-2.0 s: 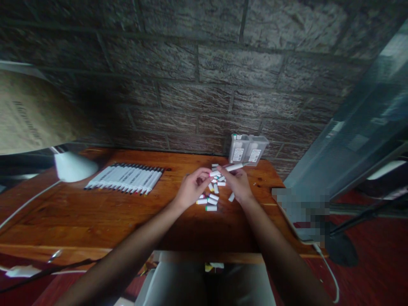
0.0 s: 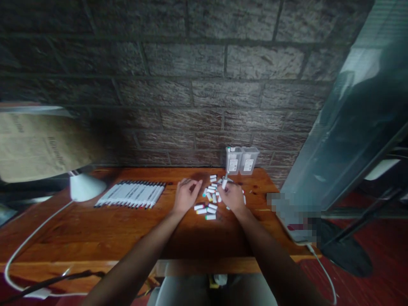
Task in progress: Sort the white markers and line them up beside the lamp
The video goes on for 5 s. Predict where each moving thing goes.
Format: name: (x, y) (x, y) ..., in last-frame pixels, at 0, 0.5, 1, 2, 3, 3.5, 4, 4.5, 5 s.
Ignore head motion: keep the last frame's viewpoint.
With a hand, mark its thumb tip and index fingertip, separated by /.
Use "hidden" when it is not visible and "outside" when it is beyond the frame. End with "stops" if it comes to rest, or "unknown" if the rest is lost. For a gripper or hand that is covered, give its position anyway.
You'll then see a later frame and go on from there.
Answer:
white marker with pink tip: (224, 184) (226, 183) (226, 183) (227, 183) (232, 188) (233, 186) (224, 188) stops
left hand: (201, 184)/(200, 188) (201, 183)/(200, 189) (201, 183)/(200, 188) (200, 183)/(200, 183) (201, 201)/(201, 203) (203, 207)/(203, 208) (202, 190)/(201, 195) (199, 185)/(198, 188) (203, 186)/(203, 187)
right hand: (219, 185)/(219, 192) (219, 181)/(217, 182) unknown

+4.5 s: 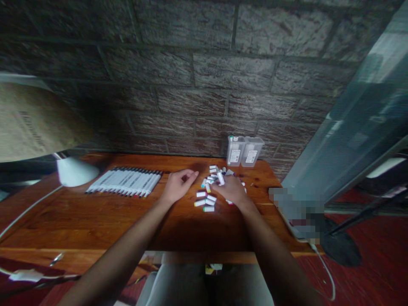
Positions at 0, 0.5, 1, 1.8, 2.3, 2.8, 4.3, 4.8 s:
white marker with pink tip: (221, 179) (222, 179) (215, 187) (216, 188) (230, 176) (227, 181) (224, 186) (225, 182)
white cap with teal end: hidden (205, 179) (202, 174) (208, 183) (231, 165) (228, 173) (226, 179) (226, 176)
left hand: (198, 175)/(197, 178) (202, 176)/(202, 178) (199, 172)/(200, 175) (205, 182)/(205, 184) (192, 166)/(198, 174) (194, 168)/(200, 176) (208, 185)/(203, 195) (202, 177)/(200, 186)
right hand: (212, 185)/(214, 186) (209, 180)/(210, 185) (208, 187)/(211, 193) (204, 187)/(208, 180) (224, 168)/(223, 175) (235, 164)/(226, 183) (226, 168)/(223, 188) (230, 165)/(222, 183)

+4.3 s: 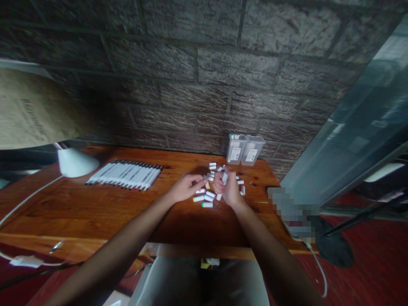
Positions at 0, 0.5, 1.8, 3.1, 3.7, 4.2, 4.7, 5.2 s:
white marker with pink tip: (223, 183) (224, 179) (215, 178) (209, 188) (209, 190) (210, 190) (212, 183) (213, 182)
white cap with teal end: (225, 176) (226, 173) (211, 170) (200, 183) (199, 184) (200, 184) (203, 176) (205, 175)
left hand: (208, 181)/(201, 190) (201, 173)/(199, 182) (206, 183)/(202, 190) (203, 191)/(203, 194) (203, 192)/(202, 194) (202, 191)/(201, 194) (205, 189)/(202, 193) (206, 189)/(201, 194)
right hand: (226, 165)/(222, 184) (230, 163)/(222, 180) (211, 170)/(214, 185) (197, 189)/(204, 195) (199, 191)/(203, 195) (199, 191)/(203, 195) (202, 183)/(205, 190) (203, 180)/(205, 187)

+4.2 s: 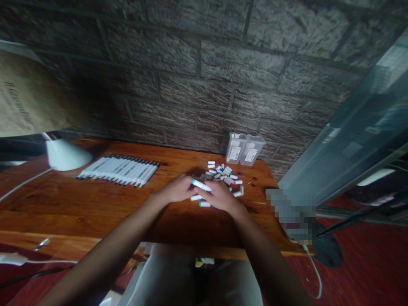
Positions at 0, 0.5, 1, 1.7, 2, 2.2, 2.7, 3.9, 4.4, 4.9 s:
white marker with pink tip: (208, 189) (210, 182) (211, 181) (209, 183) (209, 185) (209, 184) (209, 185) (208, 187) (208, 186) (218, 175)
white cap with teal end: (198, 183) (202, 175) (204, 173) (200, 176) (199, 177) (199, 177) (200, 178) (199, 181) (198, 180) (214, 166)
right hand: (197, 190)/(201, 194) (200, 181)/(203, 188) (202, 178)/(204, 186) (199, 182)/(204, 189) (198, 183)/(204, 190) (198, 184)/(203, 190) (198, 184)/(203, 189) (197, 187)/(202, 191) (197, 186)/(203, 192) (210, 171)/(211, 181)

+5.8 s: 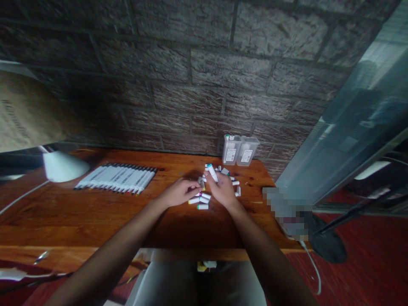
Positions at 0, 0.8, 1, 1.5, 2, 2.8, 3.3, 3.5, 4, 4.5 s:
white marker with pink tip: (215, 177) (211, 182) (206, 190) (206, 191) (206, 191) (206, 194) (208, 192) (215, 180) (229, 177) (228, 174)
white cap with teal end: (210, 168) (204, 174) (196, 185) (195, 186) (195, 186) (196, 189) (198, 186) (211, 173) (244, 163) (242, 161)
right hand: (206, 173)/(207, 183) (201, 180)/(205, 188) (195, 191)/(201, 195) (195, 192)/(201, 197) (195, 193)/(201, 197) (197, 196)/(200, 196) (199, 192)/(201, 195) (207, 179)/(207, 186) (232, 151)/(236, 167) (231, 156)/(235, 170)

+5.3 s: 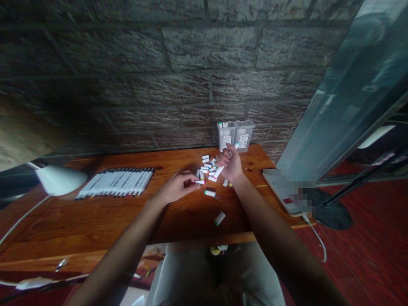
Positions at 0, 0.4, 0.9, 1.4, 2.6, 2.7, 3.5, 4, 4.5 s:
white cap with light green end: (219, 218) (223, 222) (184, 160) (195, 167) (198, 166) (196, 168) (189, 168) (192, 170) (191, 171)
left hand: (200, 184)/(199, 183) (227, 227)/(231, 219) (191, 158)/(196, 157) (196, 169)/(197, 177) (200, 171)/(202, 163) (199, 170)/(200, 165) (195, 169)/(191, 170) (198, 171)/(194, 170) (185, 160)/(187, 173)
right hand: (226, 140)/(231, 156) (231, 139)/(235, 155) (234, 140)/(237, 155) (225, 139)/(218, 157) (228, 141)/(226, 154) (228, 141)/(226, 154) (227, 141)/(226, 154) (225, 142)/(223, 154) (222, 144)/(222, 155)

